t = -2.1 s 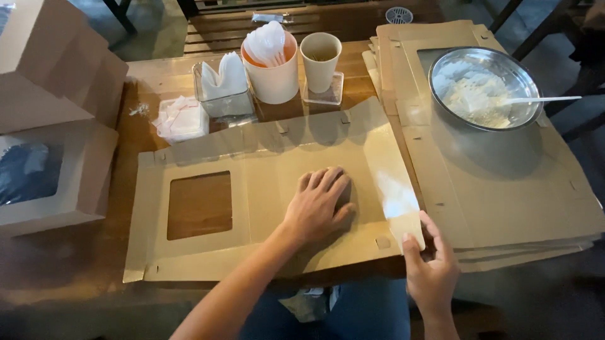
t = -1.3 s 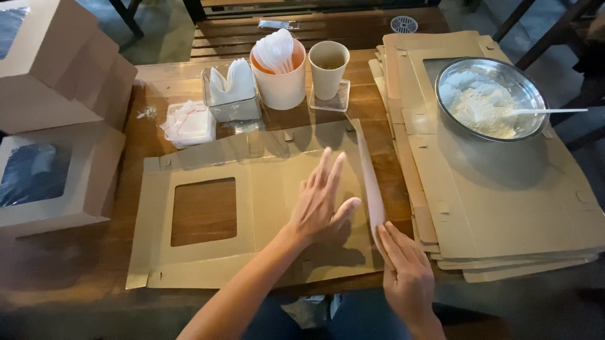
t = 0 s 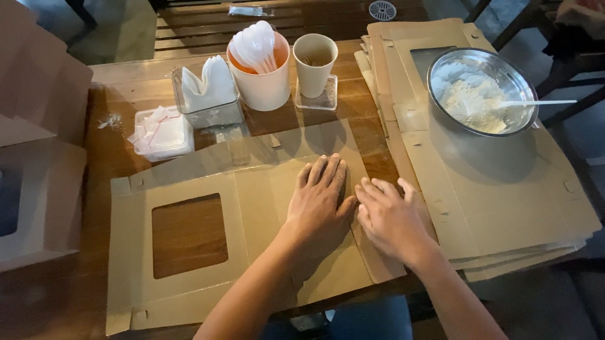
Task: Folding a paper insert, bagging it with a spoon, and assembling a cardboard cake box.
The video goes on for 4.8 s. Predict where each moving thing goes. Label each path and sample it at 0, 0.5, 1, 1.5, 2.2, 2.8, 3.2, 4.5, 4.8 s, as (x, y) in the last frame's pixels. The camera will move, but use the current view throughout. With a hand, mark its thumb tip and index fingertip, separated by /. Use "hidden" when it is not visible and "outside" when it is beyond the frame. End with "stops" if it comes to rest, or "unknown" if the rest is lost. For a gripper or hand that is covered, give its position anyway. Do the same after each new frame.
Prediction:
right hand: (362, 203)/(354, 189) (354, 171)/(343, 153) (365, 190)/(354, 169) (378, 260)/(377, 228) (375, 275)/(389, 242) (369, 220)/(369, 197) (363, 179)/(356, 160) (386, 254)/(384, 229) (394, 269)/(391, 244)

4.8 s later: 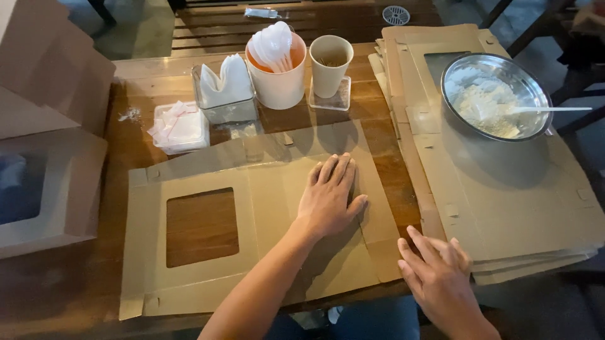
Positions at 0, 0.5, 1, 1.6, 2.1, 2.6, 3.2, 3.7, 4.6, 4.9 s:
flat brown cardboard cake box blank with window: (264, 220) (264, 218) (265, 218) (266, 217) (266, 219) (265, 220) (265, 221) (265, 221) (268, 222) (280, 220)
right hand: (403, 269)/(400, 244) (382, 204)/(381, 192) (368, 161)/(367, 152) (372, 172)/(371, 161) (387, 231)/(386, 208) (398, 261)/(397, 237) (404, 287)/(407, 266) (377, 229)/(391, 201) (366, 207)/(387, 207) (382, 211)/(395, 208)

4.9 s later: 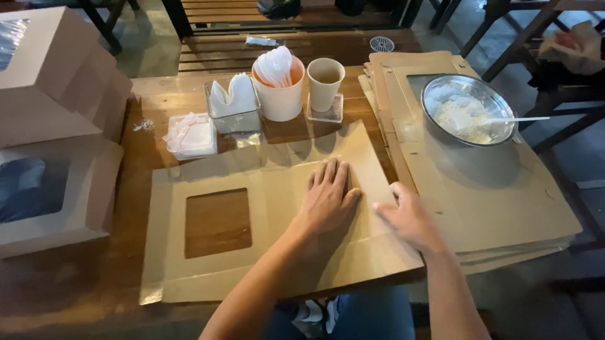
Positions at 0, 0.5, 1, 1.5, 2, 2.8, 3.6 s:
flat brown cardboard cake box blank with window: (282, 216) (330, 210) (321, 211) (296, 204) (290, 209) (288, 213) (285, 212)
left hand: (361, 191)/(346, 163) (347, 214)/(337, 181) (350, 211)/(343, 177) (250, 172)/(270, 150) (273, 182)/(270, 173) (316, 207)/(301, 181) (339, 193)/(322, 176)
right hand: (374, 206)/(385, 203) (425, 193)/(433, 177) (362, 206)/(355, 154) (291, 226)/(283, 180) (318, 231)/(321, 203) (342, 254)/(346, 224) (353, 270)/(351, 242)

